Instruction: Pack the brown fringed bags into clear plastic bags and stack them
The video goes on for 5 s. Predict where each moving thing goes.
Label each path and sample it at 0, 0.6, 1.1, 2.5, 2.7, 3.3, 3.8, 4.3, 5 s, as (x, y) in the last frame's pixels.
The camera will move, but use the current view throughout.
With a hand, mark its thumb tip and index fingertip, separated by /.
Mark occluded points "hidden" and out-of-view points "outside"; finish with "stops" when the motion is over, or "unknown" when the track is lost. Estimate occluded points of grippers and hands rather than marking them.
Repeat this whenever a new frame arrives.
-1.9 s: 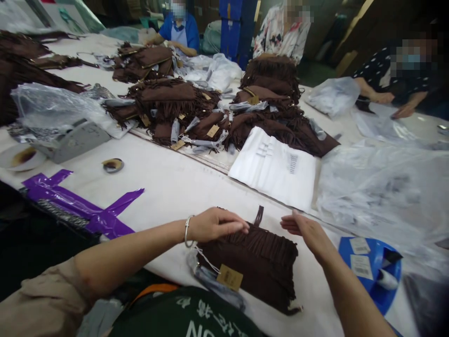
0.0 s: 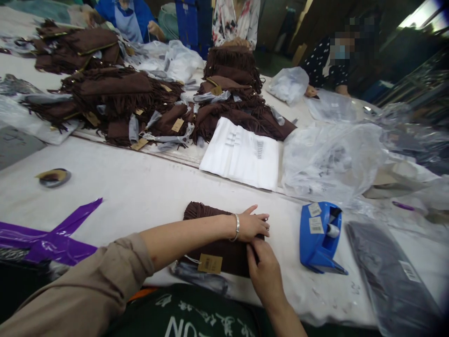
brown fringed bag: (221, 242) (226, 244) (217, 237) (220, 230) stops
brown fringed bag: (210, 119) (210, 119) (210, 119) (210, 119) (210, 119) (210, 119) (210, 119) (204, 112) (210, 129)
left hand: (255, 238)/(267, 239) (232, 237)/(245, 241) (235, 177)/(235, 179) (237, 154)/(233, 155) (209, 136)/(207, 144) (202, 114)/(201, 114) (206, 111)/(200, 103) (193, 100)/(194, 100) (226, 174)/(228, 170)
right hand: (252, 251)/(247, 240) (241, 233)/(236, 219) (240, 233)/(235, 220) (222, 156)/(222, 152) (232, 144)/(230, 141) (211, 153)/(213, 143) (210, 153)/(213, 144) (211, 153)/(213, 144) (253, 156)/(251, 153)

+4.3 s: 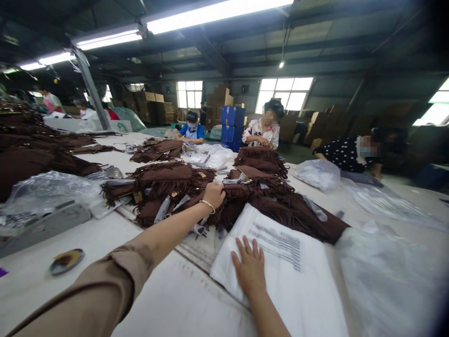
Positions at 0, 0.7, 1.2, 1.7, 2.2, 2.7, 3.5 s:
clear plastic bag: hidden hidden (289, 280) (291, 283) (293, 284) (286, 287) outside
stack of printed plastic bags: (281, 267) (286, 279) (290, 282) stops
brown fringed bag: (233, 201) (237, 221) stops
left hand: (224, 192)/(224, 191) (254, 306)/(259, 295) (266, 301)/(260, 295) (271, 289)/(264, 284) (265, 244)/(261, 243) (294, 330)/(281, 307) (258, 335)/outside
right hand: (235, 254)/(239, 239) (300, 288)/(294, 273) outside (279, 304)/(277, 296) (332, 313)/(324, 295) (318, 335)/(304, 306) outside

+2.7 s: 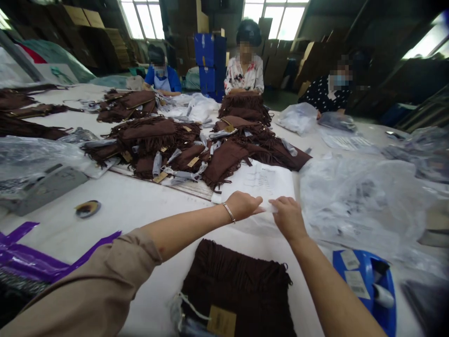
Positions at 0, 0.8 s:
clear plastic bag: (260, 192) (278, 227)
left hand: (263, 209)/(256, 203) (242, 218)/(248, 218)
right hand: (276, 209)/(270, 199) (315, 270)/(311, 258)

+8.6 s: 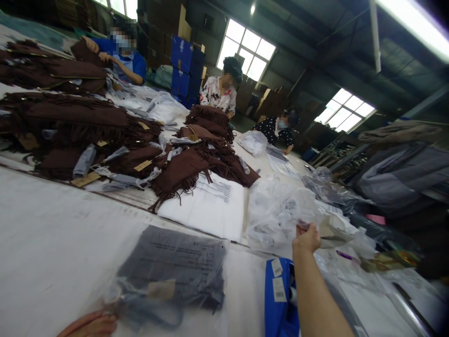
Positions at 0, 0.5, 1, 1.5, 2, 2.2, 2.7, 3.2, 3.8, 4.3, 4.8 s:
brown fringed bag: (175, 271) (175, 271) (175, 271) (175, 271) (175, 271) (175, 271) (175, 271) (170, 321) (164, 317) (163, 315) (171, 319)
clear plastic bag: hidden (160, 323) (162, 316) (162, 331) (162, 328) (166, 326) (157, 334) outside outside outside outside
plastic-wrapped strap: (303, 227) hidden outside outside outside outside outside hidden hidden hidden hidden
right hand: (311, 219)/(306, 219) outside (177, 275)/(190, 255) outside/(168, 315) outside outside outside outside outside outside outside

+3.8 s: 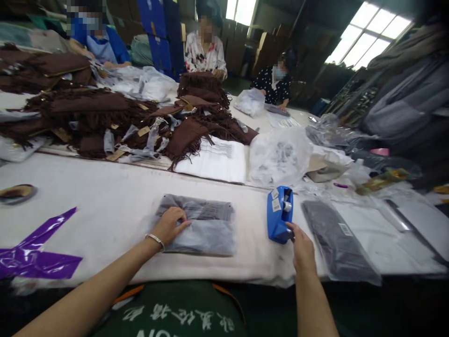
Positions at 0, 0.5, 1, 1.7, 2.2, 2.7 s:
piece of clear tape: hidden hidden (270, 241) (209, 213) (204, 220) (207, 215)
right hand: (301, 230)/(293, 227) (298, 230)/(298, 223) (270, 238)/(286, 222) (208, 211)/(209, 213) (208, 227)/(209, 221) (206, 210)/(213, 209)

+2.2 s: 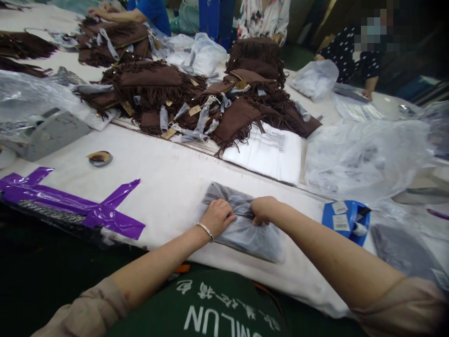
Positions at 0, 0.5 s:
right hand: (256, 226)/(259, 220) (261, 210)/(266, 209)

